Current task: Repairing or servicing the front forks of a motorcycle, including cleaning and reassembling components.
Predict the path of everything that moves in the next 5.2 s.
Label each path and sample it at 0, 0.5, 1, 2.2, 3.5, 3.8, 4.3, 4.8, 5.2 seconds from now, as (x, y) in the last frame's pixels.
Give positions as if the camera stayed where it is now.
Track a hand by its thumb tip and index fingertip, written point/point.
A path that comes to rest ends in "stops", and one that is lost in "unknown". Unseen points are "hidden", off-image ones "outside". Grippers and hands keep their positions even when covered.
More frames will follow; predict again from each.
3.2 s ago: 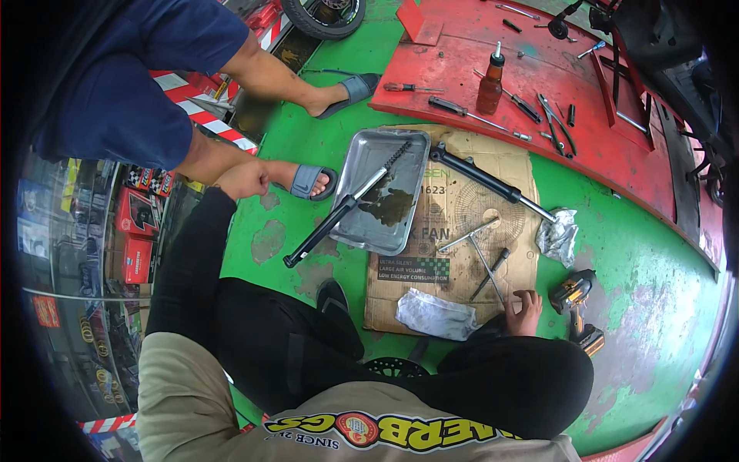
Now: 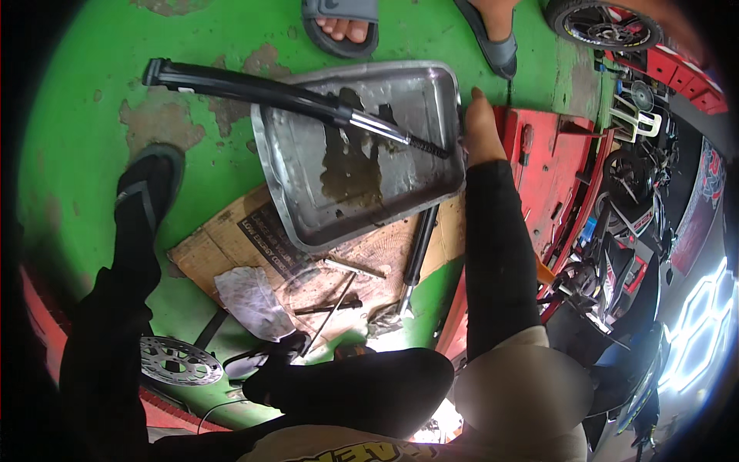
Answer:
black and chrome fork leg: (418, 252) (418, 252) (418, 252) (418, 252) (418, 252) (418, 252) (397, 221) (426, 278) (463, 293)
white cloth rag: (254, 301) (254, 301) (254, 301) (254, 301) (342, 364) (317, 365) (251, 305) (258, 318) (258, 318)
right hand: (475, 85)/(465, 92) (450, 105)/(451, 103) (443, 105)/(446, 105) (389, 289)/(397, 288) (400, 376)/(374, 362) (370, 362)/(367, 356) (386, 297)/(394, 293) (423, 347)/(422, 339) (515, 373)/(506, 362)

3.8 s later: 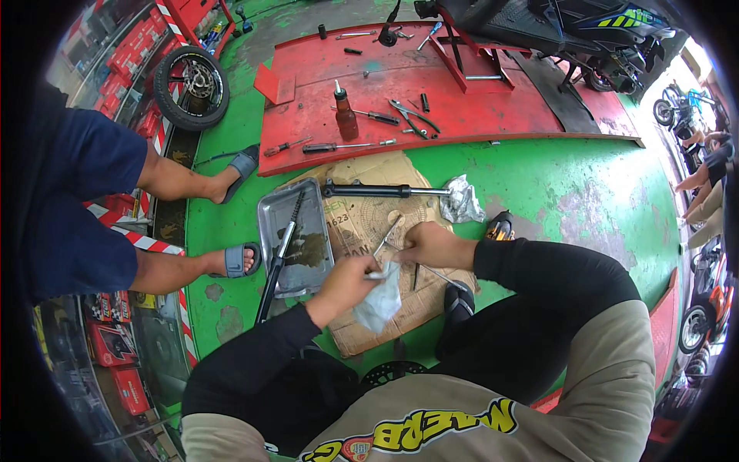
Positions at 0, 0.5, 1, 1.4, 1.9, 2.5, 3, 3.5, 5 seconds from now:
black and chrome fork leg: (385, 191) (385, 191) (385, 186) (348, 189) (346, 232) (341, 228) (330, 227) (337, 222) (333, 193)
metal T-handle wrench: (413, 261) (413, 261) (413, 261) (413, 261) (413, 261) (413, 261) (411, 254) (470, 210) (481, 165)
white cloth rag: (379, 300) (389, 322) stops
left hand: (383, 280)/(376, 273) (385, 324)/(387, 304) (372, 277)/(364, 255) (351, 208)/(321, 177) (355, 232)/(343, 222) (346, 228)/(340, 223) (320, 198)/(318, 202) (339, 193)/(341, 192) (355, 182)/(346, 189)
right hand: (397, 260)/(415, 254) (448, 201)/(447, 192) (433, 195)/(440, 189) (340, 170)/(368, 154) (351, 225)/(380, 200) (462, 290)/(469, 284) (449, 281)/(455, 279) (513, 212)/(508, 204) (520, 168)/(522, 159)

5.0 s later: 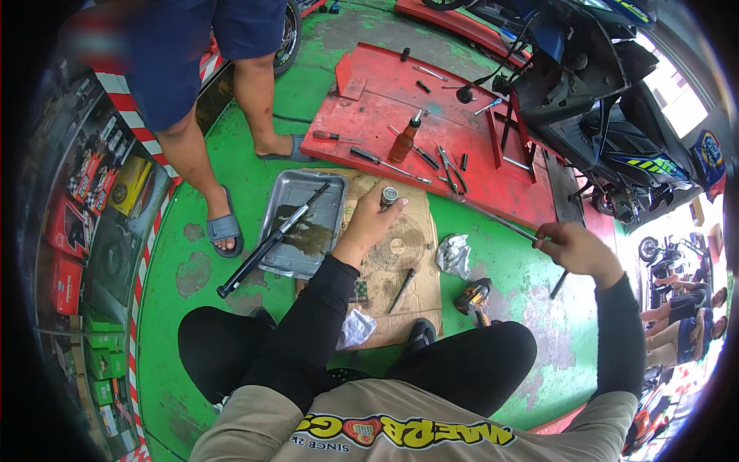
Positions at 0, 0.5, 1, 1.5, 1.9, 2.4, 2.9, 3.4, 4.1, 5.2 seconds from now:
black and chrome fork leg: (387, 201) (390, 207) (393, 214) (394, 216) (392, 207) (399, 209) (408, 210) (416, 146) stops
metal T-handle wrench: (522, 233) (541, 173) (506, 183) (471, 143) (459, 115) (504, 85) (524, 141) (475, 196) (466, 211) (438, 234)
left hand: (405, 202)/(394, 203) (410, 209)/(401, 201) (411, 211)/(404, 203) (408, 214)/(404, 205) (406, 207)/(397, 203) (400, 238)/(395, 219) (392, 268)/(386, 245) (421, 280)/(419, 290) (410, 247)/(414, 261) (394, 287)/(400, 297)
right hand: (539, 246)/(539, 241) (575, 185)/(558, 161) (548, 185)/(530, 175) (513, 129)/(498, 121) (499, 92)/(508, 94) (518, 169)/(501, 171) (512, 264)/(501, 254) (496, 262)/(493, 261) (493, 219)/(478, 221) (465, 229)/(463, 239)

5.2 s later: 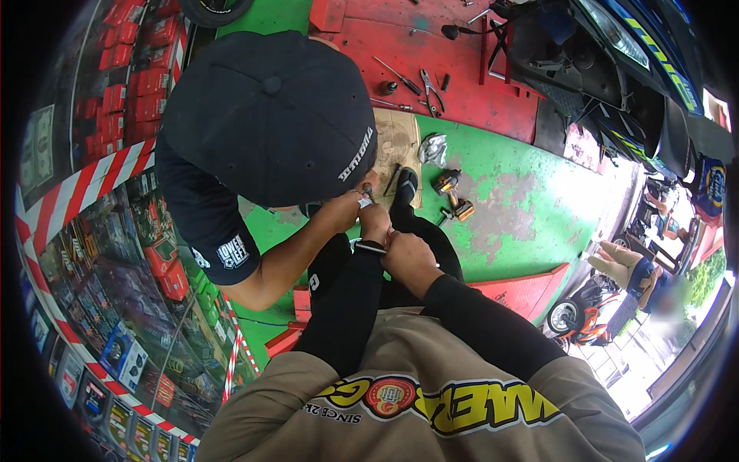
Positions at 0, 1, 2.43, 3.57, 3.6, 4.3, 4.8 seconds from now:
left hand: (380, 208)/(384, 212) (383, 209)/(381, 212) (374, 204)/(374, 211) (383, 201)/(382, 204) (393, 200)/(393, 204) (384, 203)/(381, 210) (384, 193)/(380, 191)
right hand: (387, 254)/(392, 245) (390, 247)/(396, 244) (388, 242)/(392, 247) (391, 242)/(394, 243) (399, 238)/(402, 240) (390, 241)/(392, 242) (401, 232)/(403, 237)

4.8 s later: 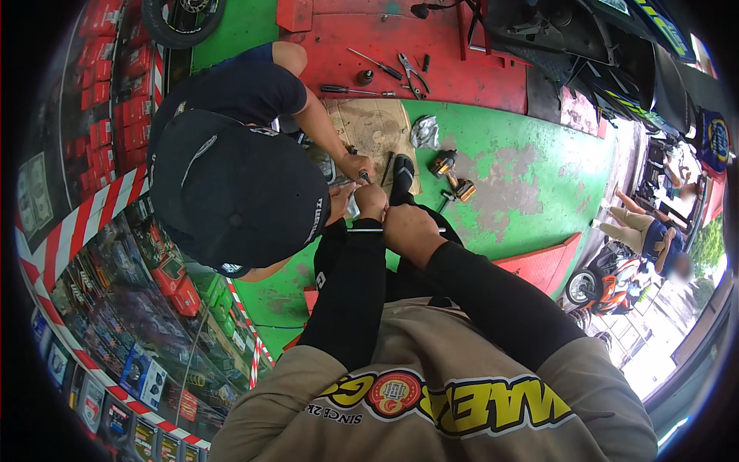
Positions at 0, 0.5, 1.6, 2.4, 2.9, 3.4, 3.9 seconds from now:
metal T-handle wrench: (379, 226) (379, 230) (370, 238) (367, 237) (368, 236) (371, 236) (379, 234)
left hand: (374, 184)/(370, 183) (376, 193)/(377, 198) (365, 196)/(370, 203) (360, 192)/(362, 201) (365, 180)/(372, 182) (374, 184)/(379, 189) (374, 193)/(377, 199)
right hand: (387, 223)/(393, 227) (389, 227)/(392, 227) (376, 235)/(381, 236) (375, 236)/(378, 235) (381, 231)/(382, 232) (385, 234)/(386, 233) (392, 233)/(394, 231)

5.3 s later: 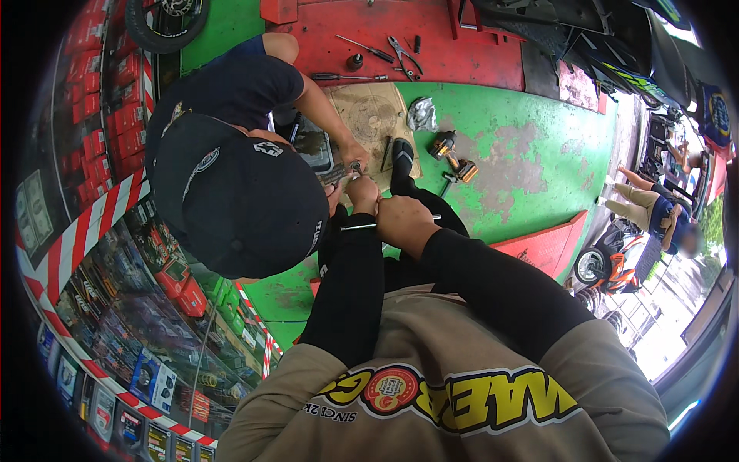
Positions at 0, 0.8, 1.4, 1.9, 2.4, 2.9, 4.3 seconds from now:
metal T-handle wrench: (373, 223) (372, 223) (371, 222) (365, 226) (378, 226) (380, 226) (388, 230)
left hand: (366, 172)/(372, 177) (346, 170)/(369, 178) (363, 165)/(375, 178) (361, 181)/(359, 182) (375, 176)/(373, 180) (374, 177)/(375, 179) (377, 185)/(380, 184)
right hand: (385, 219)/(388, 218) (384, 222)/(387, 219) (380, 218)/(383, 218) (374, 222)/(378, 222) (387, 222)/(391, 221) (391, 225)/(395, 224) (404, 231)/(407, 226)

